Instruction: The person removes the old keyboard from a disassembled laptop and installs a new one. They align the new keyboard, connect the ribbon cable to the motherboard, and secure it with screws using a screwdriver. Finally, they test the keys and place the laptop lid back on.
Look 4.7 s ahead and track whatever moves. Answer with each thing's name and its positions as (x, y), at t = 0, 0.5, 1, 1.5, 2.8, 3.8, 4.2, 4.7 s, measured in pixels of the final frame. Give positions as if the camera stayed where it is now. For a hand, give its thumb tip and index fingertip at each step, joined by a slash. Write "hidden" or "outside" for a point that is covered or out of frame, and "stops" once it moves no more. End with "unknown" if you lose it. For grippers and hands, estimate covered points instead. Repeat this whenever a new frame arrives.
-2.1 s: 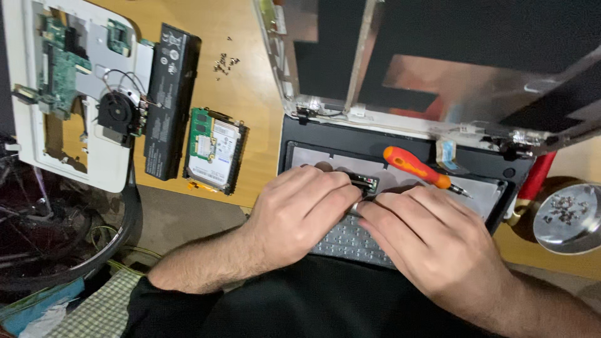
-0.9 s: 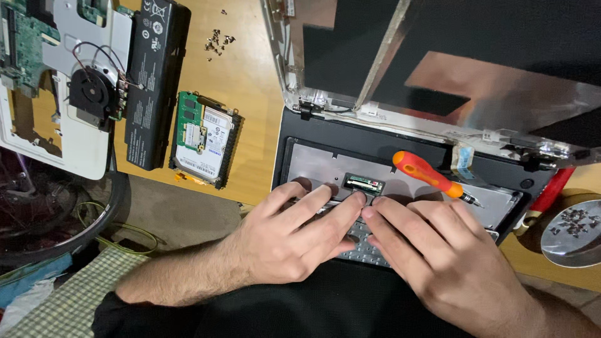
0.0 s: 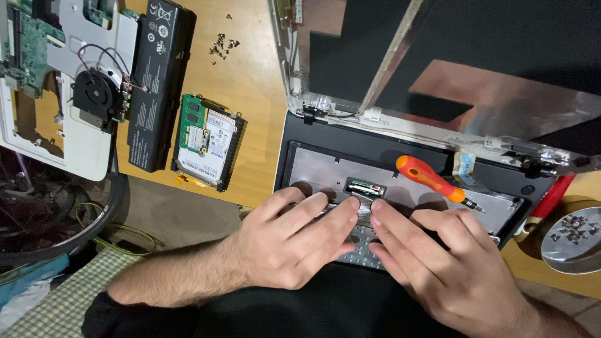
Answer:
keyboard ribbon cable: (364, 208) (359, 210) (367, 208) (369, 215) (362, 198) stops
left hand: (356, 244)/(352, 216) (349, 252)/(342, 217) (350, 227)/(361, 204) (352, 222)/(358, 213) (359, 228)/(353, 199) (355, 233)/(352, 203) (358, 232)/(351, 198) (354, 231)/(351, 196)
right hand: (374, 245)/(374, 219) (378, 247)/(380, 230) (381, 247)/(375, 230) (377, 241)/(368, 224) (361, 243)/(366, 208) (362, 249)/(366, 214) (358, 246)/(363, 208) (356, 248)/(363, 208)

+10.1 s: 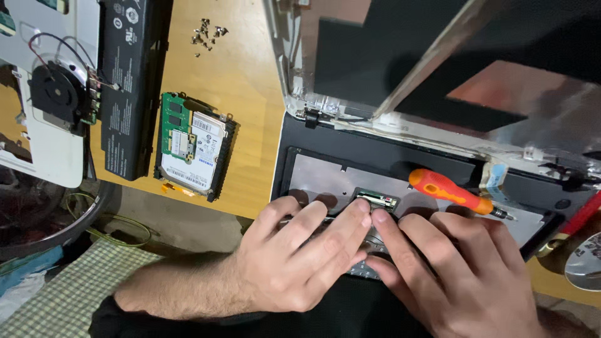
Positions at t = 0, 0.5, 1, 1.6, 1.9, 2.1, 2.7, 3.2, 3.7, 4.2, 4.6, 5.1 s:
black laptop keyboard: (371, 256) (373, 256) (382, 259) (387, 260) (400, 266) (402, 266) (403, 272) (400, 274) (400, 268) stops
keyboard ribbon cable: (373, 220) (374, 219) (376, 223) (387, 232) (393, 237) stops
orange-red screwdriver: (457, 193) (457, 193) (457, 193) (457, 193) (437, 212) (434, 216) (516, 272) (468, 238) (470, 221) (471, 222) (465, 228) (483, 233)
left hand: (364, 254)/(368, 217) (371, 261)/(369, 223) (362, 271)/(376, 220) (368, 275)/(385, 221) (385, 265)/(385, 222) (386, 267)/(386, 223) (379, 270)/(390, 224) (388, 271)/(388, 226) stops
right hand: (370, 261)/(379, 219) (366, 260)/(381, 214) (363, 269)/(382, 212) (368, 274)/(389, 224) (437, 233)/(437, 201) (432, 231)/(431, 197) (458, 258)/(485, 234) (407, 234)/(447, 213) (403, 230)/(490, 203) (407, 228)/(493, 204) (405, 229)/(474, 221) (419, 231)/(506, 218)

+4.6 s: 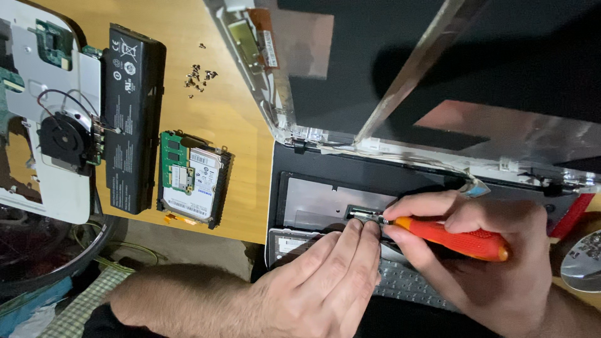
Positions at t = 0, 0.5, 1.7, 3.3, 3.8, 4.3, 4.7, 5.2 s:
black laptop keyboard: (392, 279) (391, 279) (386, 277) (370, 287) (384, 309) (396, 253) (393, 247) (392, 233)
keyboard ribbon cable: (389, 252) (387, 251) hidden (365, 237) (365, 237) hidden hidden hidden
orange-red screwdriver: (443, 237) (459, 240) (430, 236) (578, 304) outside outside outside outside
left hand: (383, 276)/(377, 235) (382, 280)/(377, 236) (377, 276)/(375, 235) (321, 321)/(315, 276) (290, 316)/(302, 275) (305, 242)/(304, 201) (320, 226)/(332, 195) (346, 265)/(325, 186)
right hand: (393, 241)/(454, 229) (407, 241)/(481, 224) (394, 248)/(441, 225) (546, 272)/(557, 248) outside unknown

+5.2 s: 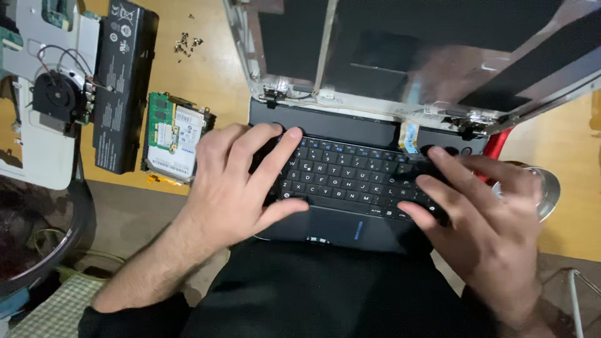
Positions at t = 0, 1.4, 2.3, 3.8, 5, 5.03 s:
left hand: (312, 208)/(292, 134) (315, 220)/(285, 158) (311, 208)/(290, 161) (326, 204)/(315, 170) (257, 179)/(266, 163) (261, 182)/(272, 168)
right hand: (401, 201)/(422, 182) (362, 216)/(364, 188) (395, 225)/(439, 228) (348, 219)/(393, 223) (382, 225)/(396, 193) (378, 228)/(393, 194)

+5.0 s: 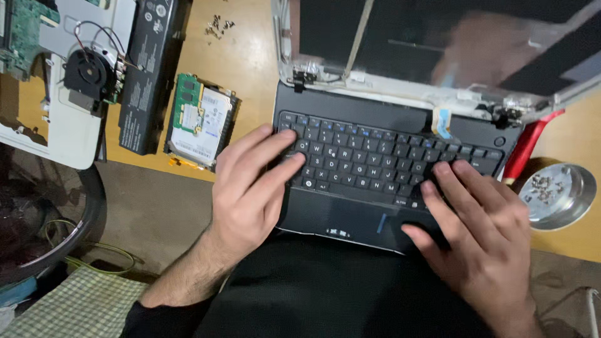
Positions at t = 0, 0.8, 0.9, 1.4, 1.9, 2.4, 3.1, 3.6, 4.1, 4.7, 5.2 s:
open netbook chassis with lid: (398, 101) (398, 101) (398, 101) (398, 107) (372, 119) (373, 110) (401, 114) (429, 108) (403, 100) stops
left hand: (289, 171)/(301, 156) (366, 230)/(369, 175) (364, 233)/(370, 180) (281, 216)/(257, 242) (261, 213)/(259, 244) (261, 206)/(229, 229) (276, 164)/(269, 173) (269, 178)/(260, 180) (187, 126)/(193, 129) outside outside
right hand: (405, 225)/(424, 189) (354, 249)/(386, 182) (355, 249)/(389, 183) (456, 245)/(460, 258) (413, 253)/(449, 243) (418, 250)/(439, 236) (446, 249)/(473, 248) (446, 245)/(484, 249) (285, 232)/(294, 223) (269, 209)/(275, 207) (255, 242)/(259, 229)

